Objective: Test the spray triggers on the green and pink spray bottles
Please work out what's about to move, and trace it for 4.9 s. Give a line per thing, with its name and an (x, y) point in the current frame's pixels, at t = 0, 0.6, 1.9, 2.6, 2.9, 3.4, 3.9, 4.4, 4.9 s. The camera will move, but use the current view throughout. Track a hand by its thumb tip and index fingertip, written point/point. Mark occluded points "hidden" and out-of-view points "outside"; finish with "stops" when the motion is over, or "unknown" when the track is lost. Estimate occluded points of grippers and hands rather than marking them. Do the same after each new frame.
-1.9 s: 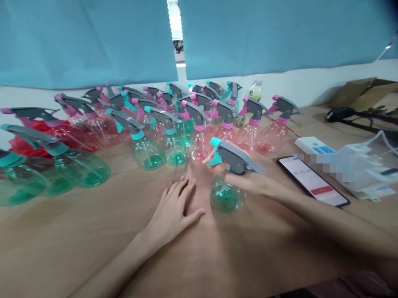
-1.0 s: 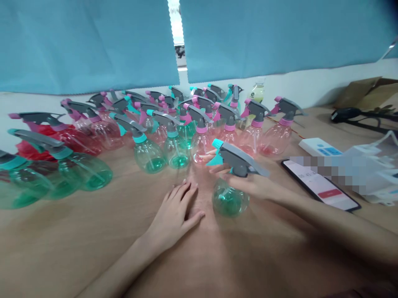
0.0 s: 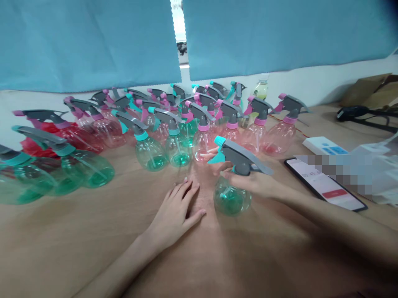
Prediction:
right hand: (226, 175)/(215, 171) (223, 175)/(219, 173) (227, 175)/(219, 169) (223, 174)/(204, 151) (221, 172)/(205, 146) (225, 174)/(207, 152) (224, 174)/(205, 151) (224, 174)/(211, 161) (223, 173)/(210, 166)

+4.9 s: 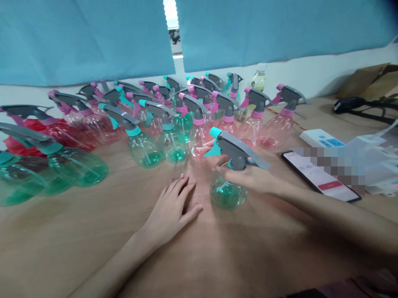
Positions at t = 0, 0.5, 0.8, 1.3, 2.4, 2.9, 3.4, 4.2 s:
right hand: (219, 168)/(205, 161) (222, 170)/(205, 158) (222, 169)/(208, 160) (226, 168)/(221, 167) (221, 167)/(202, 144) (219, 167)/(203, 153) (213, 173)/(201, 149) (221, 171)/(209, 167)

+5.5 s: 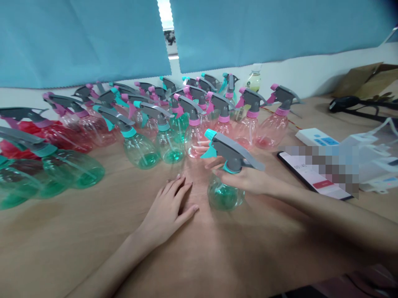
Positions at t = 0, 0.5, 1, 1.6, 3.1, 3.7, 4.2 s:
green spray bottle with grey and teal trigger head: (227, 178) (227, 178) (226, 179) (227, 179) (227, 179) (226, 179) (164, 190)
left hand: (197, 206)/(191, 184) (197, 206)/(192, 183) (197, 206)/(192, 183) (197, 206)/(191, 183) (197, 206)/(193, 184) (197, 205)/(194, 185) (177, 212)/(161, 178)
right hand: (219, 172)/(205, 164) (218, 172)/(213, 172) (217, 173)/(210, 169) (218, 172)/(211, 169) (219, 174)/(196, 155) (208, 170)/(202, 148) (125, 194)/(138, 168)

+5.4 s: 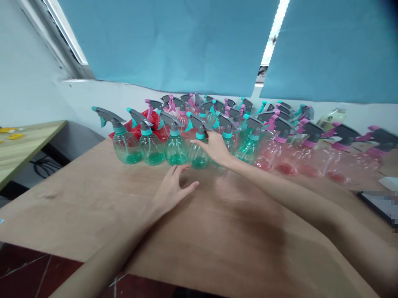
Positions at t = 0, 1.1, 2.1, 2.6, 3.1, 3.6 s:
green spray bottle with grey and teal trigger head: (226, 142) (224, 144) (246, 167) (272, 182) (300, 187) (302, 185)
left hand: (196, 182)/(191, 168) (210, 184)/(211, 176) (242, 195)/(230, 170) (280, 206)/(265, 170) (304, 215)/(284, 177) (306, 215)/(285, 175)
right hand: (192, 139)/(197, 137) (219, 145)/(226, 138) (238, 174)/(252, 165) (271, 192)/(278, 176) (305, 184)/(292, 168) (299, 179)/(282, 156)

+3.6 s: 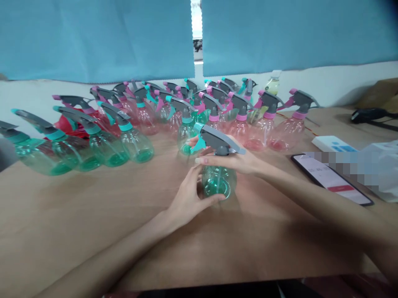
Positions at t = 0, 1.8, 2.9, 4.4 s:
green spray bottle with grey and teal trigger head: (218, 169) (221, 162) stops
left hand: (227, 197)/(212, 161) (209, 201)/(204, 175) stops
right hand: (199, 166)/(190, 144) (214, 154)/(204, 150) (212, 155)/(196, 138) (212, 154)/(198, 144)

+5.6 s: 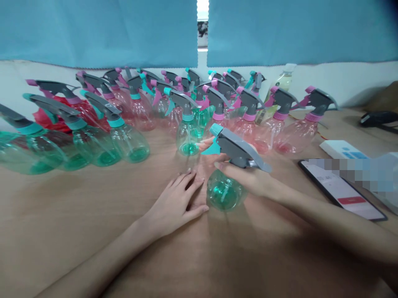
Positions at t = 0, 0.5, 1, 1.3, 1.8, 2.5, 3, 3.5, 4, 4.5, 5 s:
right hand: (219, 167)/(208, 154) (220, 167)/(225, 173) (216, 166)/(205, 158) (211, 170)/(197, 151) (215, 171)/(208, 164) (220, 171)/(198, 155) (221, 170)/(208, 160) unknown

